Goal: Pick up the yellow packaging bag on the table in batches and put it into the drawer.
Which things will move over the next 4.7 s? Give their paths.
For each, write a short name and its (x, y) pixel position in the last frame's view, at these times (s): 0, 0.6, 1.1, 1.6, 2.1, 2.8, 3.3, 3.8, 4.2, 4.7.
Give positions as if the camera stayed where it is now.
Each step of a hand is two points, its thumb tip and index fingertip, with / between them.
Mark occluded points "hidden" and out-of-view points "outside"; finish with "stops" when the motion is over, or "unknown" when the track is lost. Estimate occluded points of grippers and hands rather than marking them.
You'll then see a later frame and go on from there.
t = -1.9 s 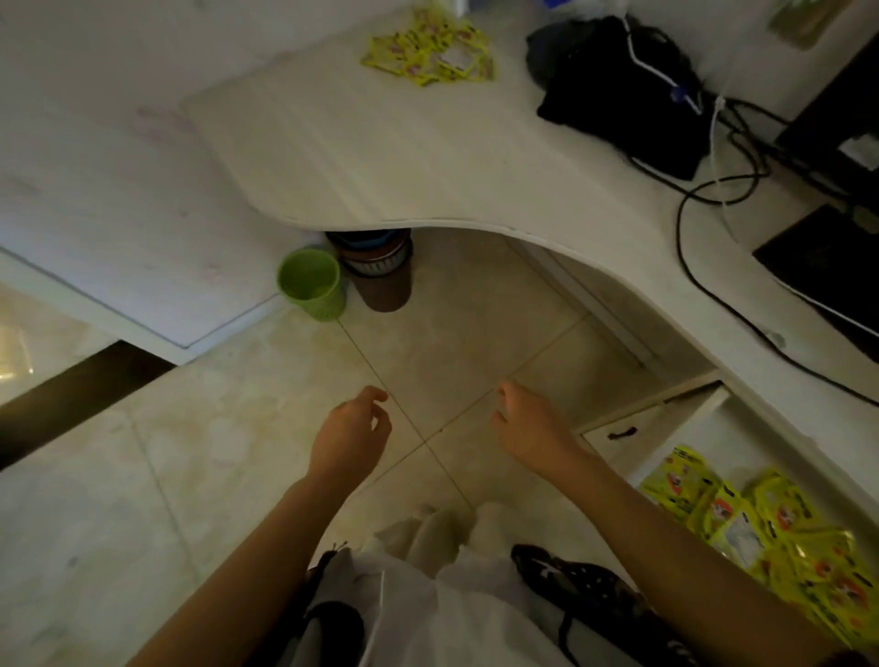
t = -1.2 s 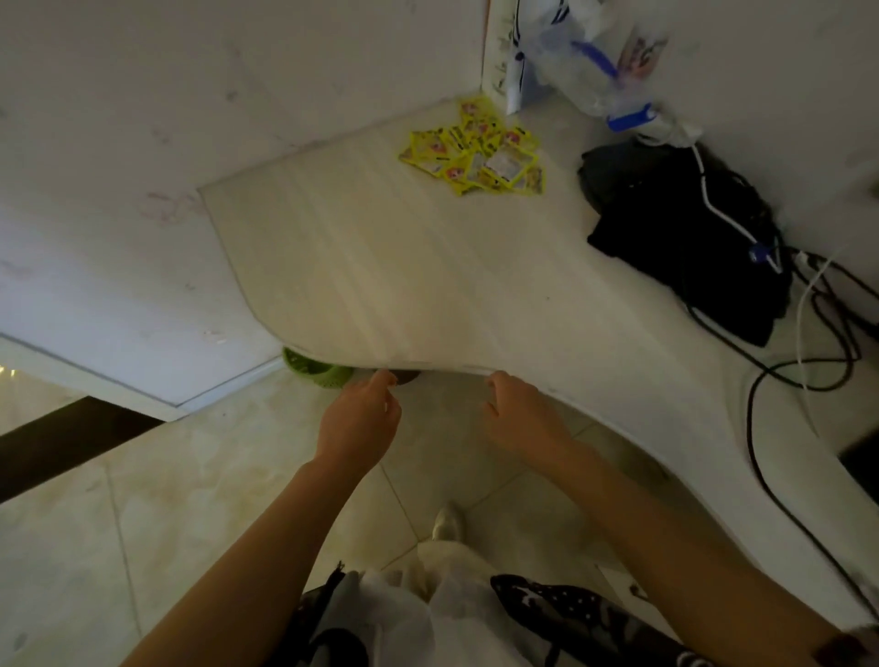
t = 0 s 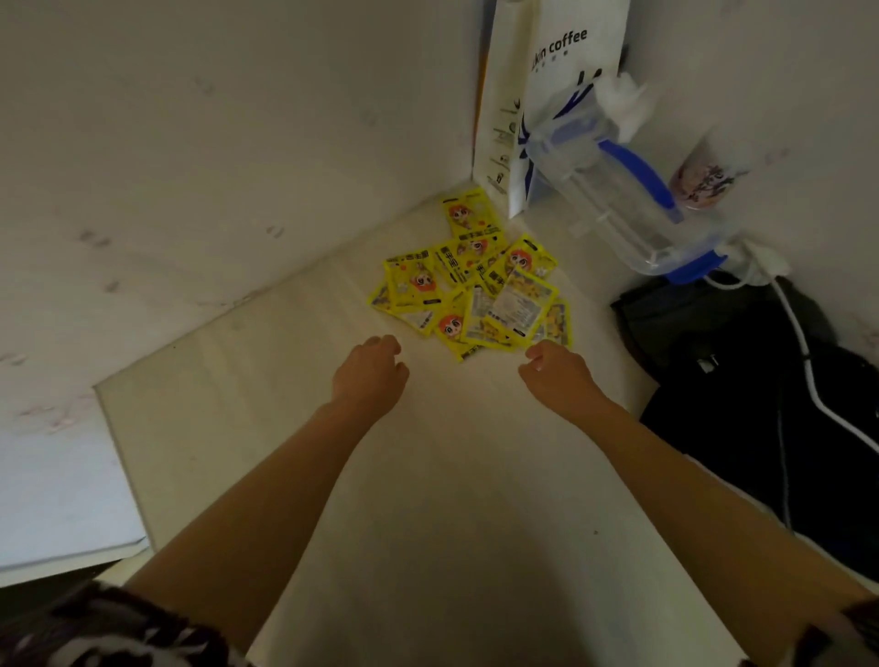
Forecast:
bunch of yellow packets, cartoon side up: (415, 279) (417, 277) (409, 286) (392, 303) (415, 316) (390, 337) (431, 311) (433, 327) (428, 337) (424, 376)
bunch of yellow packets, label side up: (519, 305) (519, 300) (520, 295) (543, 314) (535, 320) (552, 341) (532, 309) (509, 320) (505, 329) (534, 376)
left hand: (400, 360)/(396, 346) (417, 272)/(379, 283) (421, 288)/(380, 274) (391, 308)/(387, 299) (407, 308)/(411, 284) (390, 336)/(373, 334) (435, 303)/(424, 298) (437, 318)/(426, 318) (427, 328)/(419, 328) (421, 369)/(419, 365)
right hand: (523, 363)/(528, 354) (512, 298)/(556, 300) (505, 303)/(540, 275) (553, 321)/(553, 307) (537, 312)/(526, 295) (548, 331)/(555, 324) (532, 301)/(537, 295) (509, 312)/(511, 312) (507, 326)/(509, 323) (543, 368)/(544, 363)

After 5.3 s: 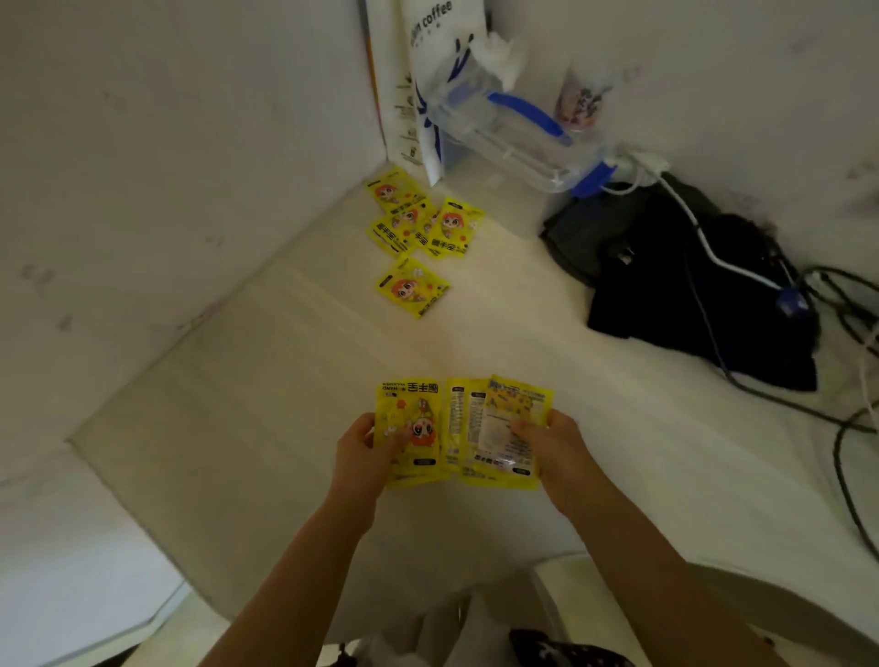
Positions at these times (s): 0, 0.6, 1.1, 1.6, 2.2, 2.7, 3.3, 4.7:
bunch of yellow packets, cartoon side up: (411, 430) (491, 624) outside outside outside outside outside outside
bunch of yellow packets, label side up: (501, 430) outside outside outside outside outside outside outside
left hand: (409, 430)/(407, 421) (487, 582)/(485, 577) outside outside outside outside outside outside
right hand: (510, 426)/(504, 414) outside/(607, 647) outside outside outside outside outside outside

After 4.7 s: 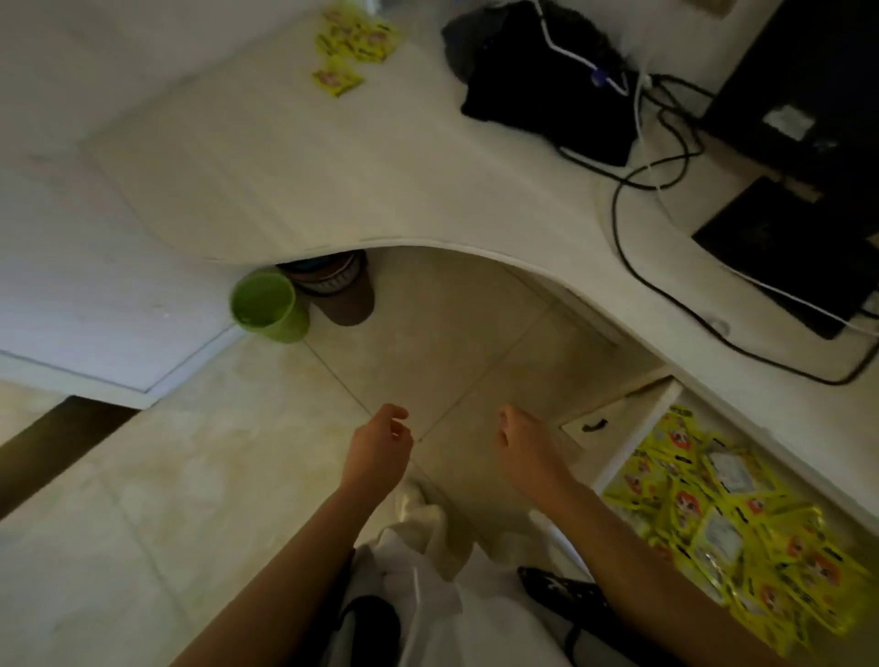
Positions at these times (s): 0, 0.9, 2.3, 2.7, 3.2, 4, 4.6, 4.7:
fanned bunch of yellow cartoon packets: (336, 80) (336, 80) (340, 77) (327, 88) (306, 56) (343, 19) (328, 7) (315, 6)
stack of yellow cartoon packets: (376, 41) (376, 41) (376, 35) (380, 55) (387, 60) (363, 61) (369, 51) (366, 43)
left hand: (401, 425)/(407, 412) (301, 198)/(304, 194) (338, 60)/(308, 75) (329, 86)/(302, 70) (310, 55)/(296, 50) (347, 16)/(330, 15) (332, 6)/outside (320, 8)/outside
right hand: (501, 423)/(499, 408) (386, 176)/(387, 172) (375, 32)/(390, 48) (376, 54)/(406, 43) (386, 59)/(390, 56) (364, 57)/(358, 49) (369, 47)/(364, 33) (365, 41)/(363, 19)

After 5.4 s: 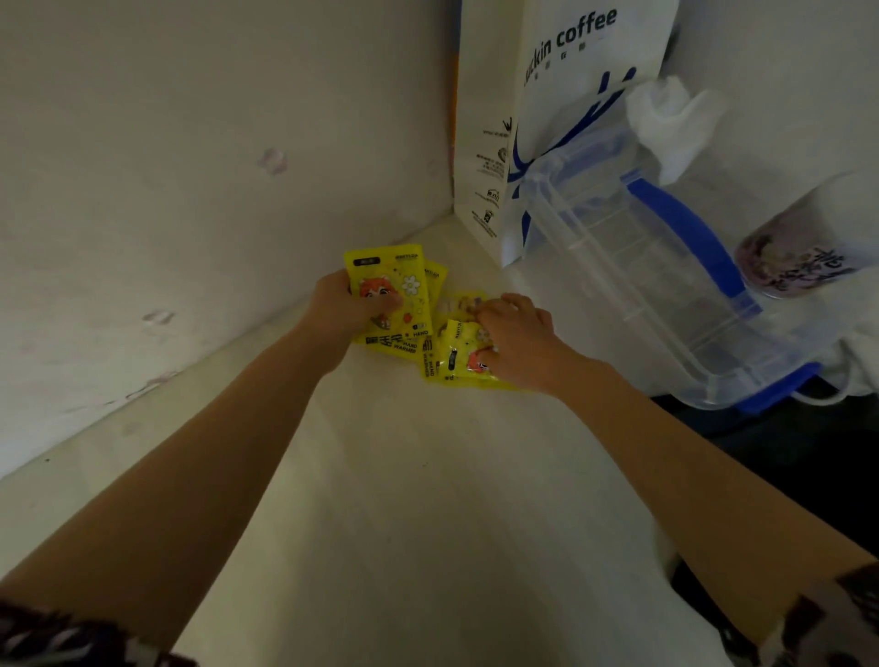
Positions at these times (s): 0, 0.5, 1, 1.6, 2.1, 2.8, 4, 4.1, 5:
fanned bunch of yellow cartoon packets: (393, 296) (456, 326) (423, 393) (389, 664) outside outside outside outside outside
stack of yellow cartoon packets: (470, 353) (505, 399) (536, 457) outside outside outside hidden hidden outside
left hand: (400, 306)/(396, 286) (460, 337)/(441, 308) (425, 395)/(410, 369) (396, 653)/(383, 624) outside outside outside outside outside
right hand: (476, 354)/(472, 313) (514, 398)/(518, 368) (537, 462)/(547, 437) outside/(539, 663) outside outside unknown

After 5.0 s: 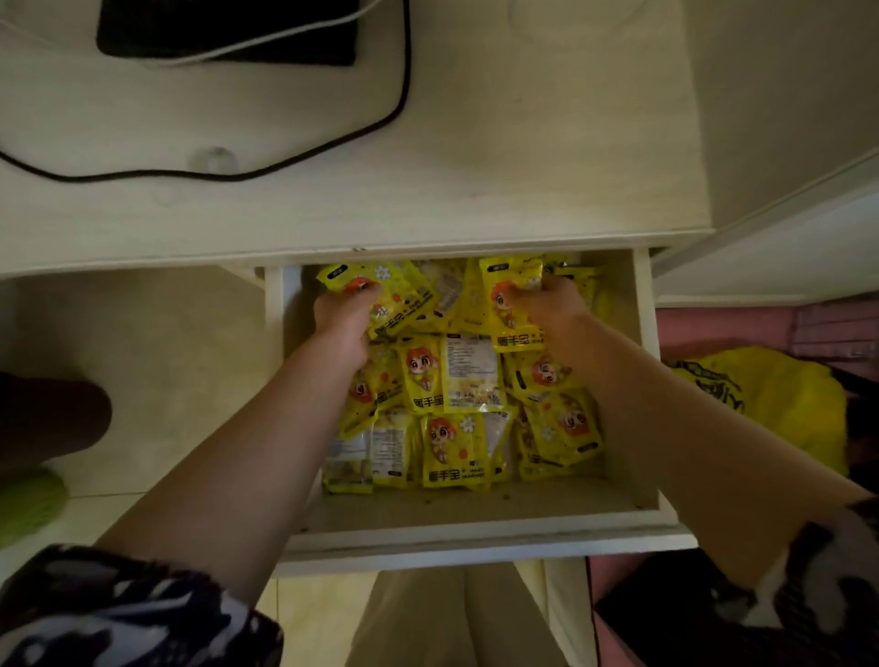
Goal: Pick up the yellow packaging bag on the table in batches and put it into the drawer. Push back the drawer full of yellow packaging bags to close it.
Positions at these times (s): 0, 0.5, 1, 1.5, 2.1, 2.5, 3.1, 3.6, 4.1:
fanned bunch of yellow cartoon packets: (380, 296) (362, 300) (359, 307) (359, 307) (359, 307) (359, 307) hidden hidden hidden
stack of yellow cartoon packets: (514, 300) (534, 309) (532, 313) (532, 313) (532, 313) (532, 313) hidden hidden hidden
white drawer with black handle: (467, 406) (467, 406) (467, 406) (467, 406) (463, 400) (458, 367) (460, 308) (455, 274) (453, 271)
left hand: (386, 282)/(363, 287) (356, 327)/(342, 317) (380, 411)/(375, 394) (385, 608)/(393, 596) (381, 565)/(378, 546) (369, 503)/(364, 488) (365, 367)/(362, 365) (370, 290)/(361, 285) (373, 311)/(343, 276)
right hand: (502, 284)/(522, 281) (563, 328)/(563, 327) (571, 404)/(571, 378) (618, 578)/(598, 560) (625, 546)/(618, 530) (616, 499)/(614, 483) (607, 354)/(611, 359) (603, 283)/(584, 275) (575, 298)/(580, 302)

